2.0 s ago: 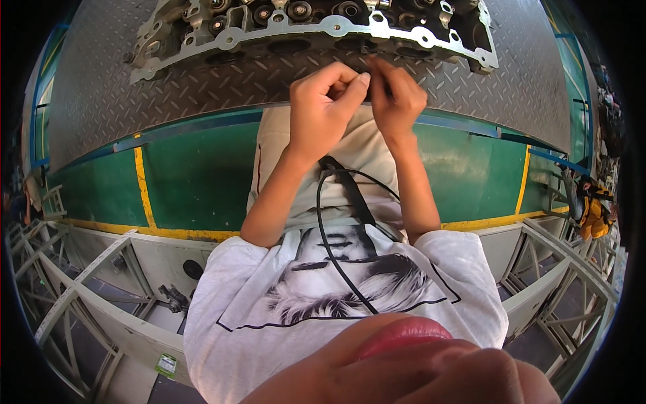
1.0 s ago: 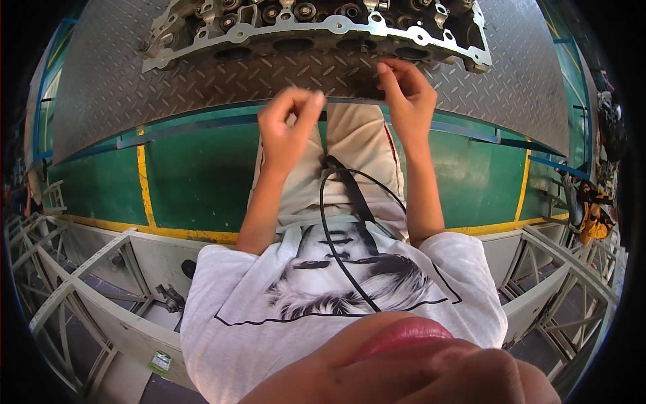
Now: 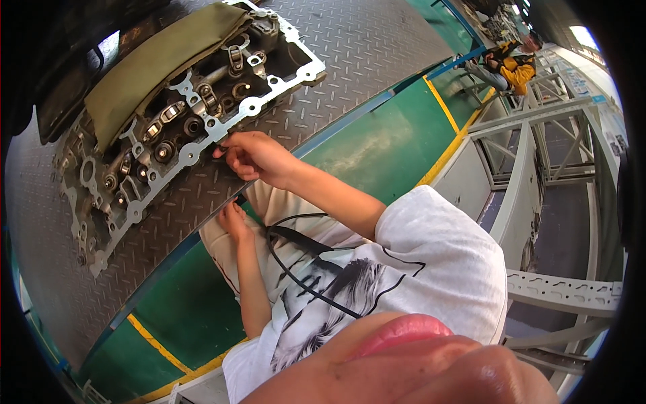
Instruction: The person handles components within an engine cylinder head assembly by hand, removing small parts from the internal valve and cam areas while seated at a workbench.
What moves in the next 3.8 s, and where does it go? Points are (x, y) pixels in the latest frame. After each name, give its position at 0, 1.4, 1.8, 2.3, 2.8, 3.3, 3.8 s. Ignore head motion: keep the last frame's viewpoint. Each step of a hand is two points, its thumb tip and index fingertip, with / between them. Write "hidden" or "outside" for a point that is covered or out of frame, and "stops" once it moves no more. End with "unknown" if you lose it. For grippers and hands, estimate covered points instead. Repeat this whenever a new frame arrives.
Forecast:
small dark metal bolt: (219, 147) (207, 151) (228, 144) (237, 142) (233, 139) (222, 142) (229, 141)
right hand: (227, 141)/(219, 156) (217, 151)/(222, 156) (235, 134)/(227, 149) (254, 131)/(239, 140) (258, 131)/(234, 139) (232, 135)/(220, 152) (254, 133)/(235, 142)

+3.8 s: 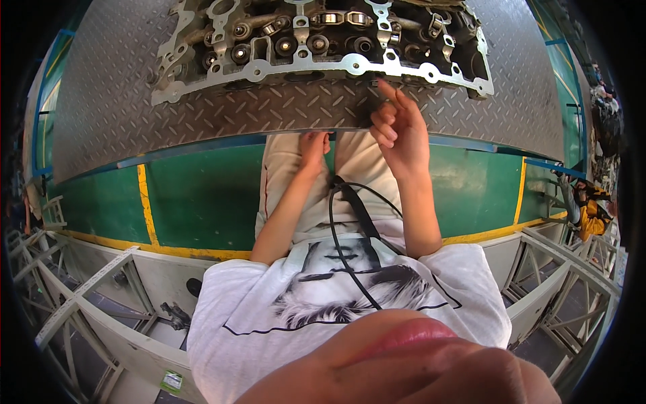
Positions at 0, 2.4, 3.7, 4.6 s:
small dark metal bolt: (374, 83) (357, 79) (369, 83) (375, 87)
right hand: (401, 94)/(379, 88) (369, 82)/(352, 87) (380, 84)/(360, 88) (385, 104)/(368, 106)

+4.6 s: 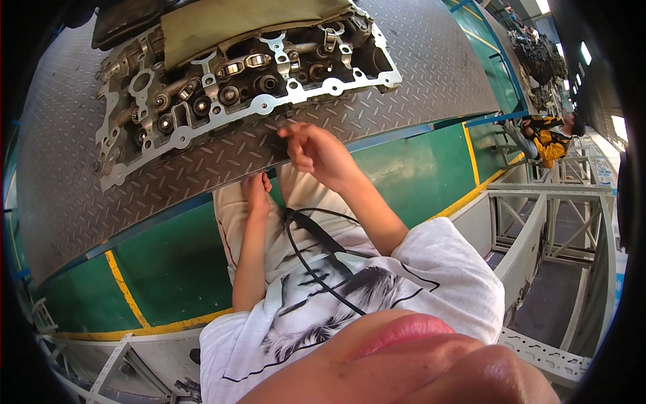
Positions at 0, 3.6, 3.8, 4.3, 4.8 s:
left hand: (261, 167)/(265, 170) (259, 151)/(260, 157) (264, 164)/(264, 170) (257, 157)/(262, 161) (268, 164)/(272, 167)

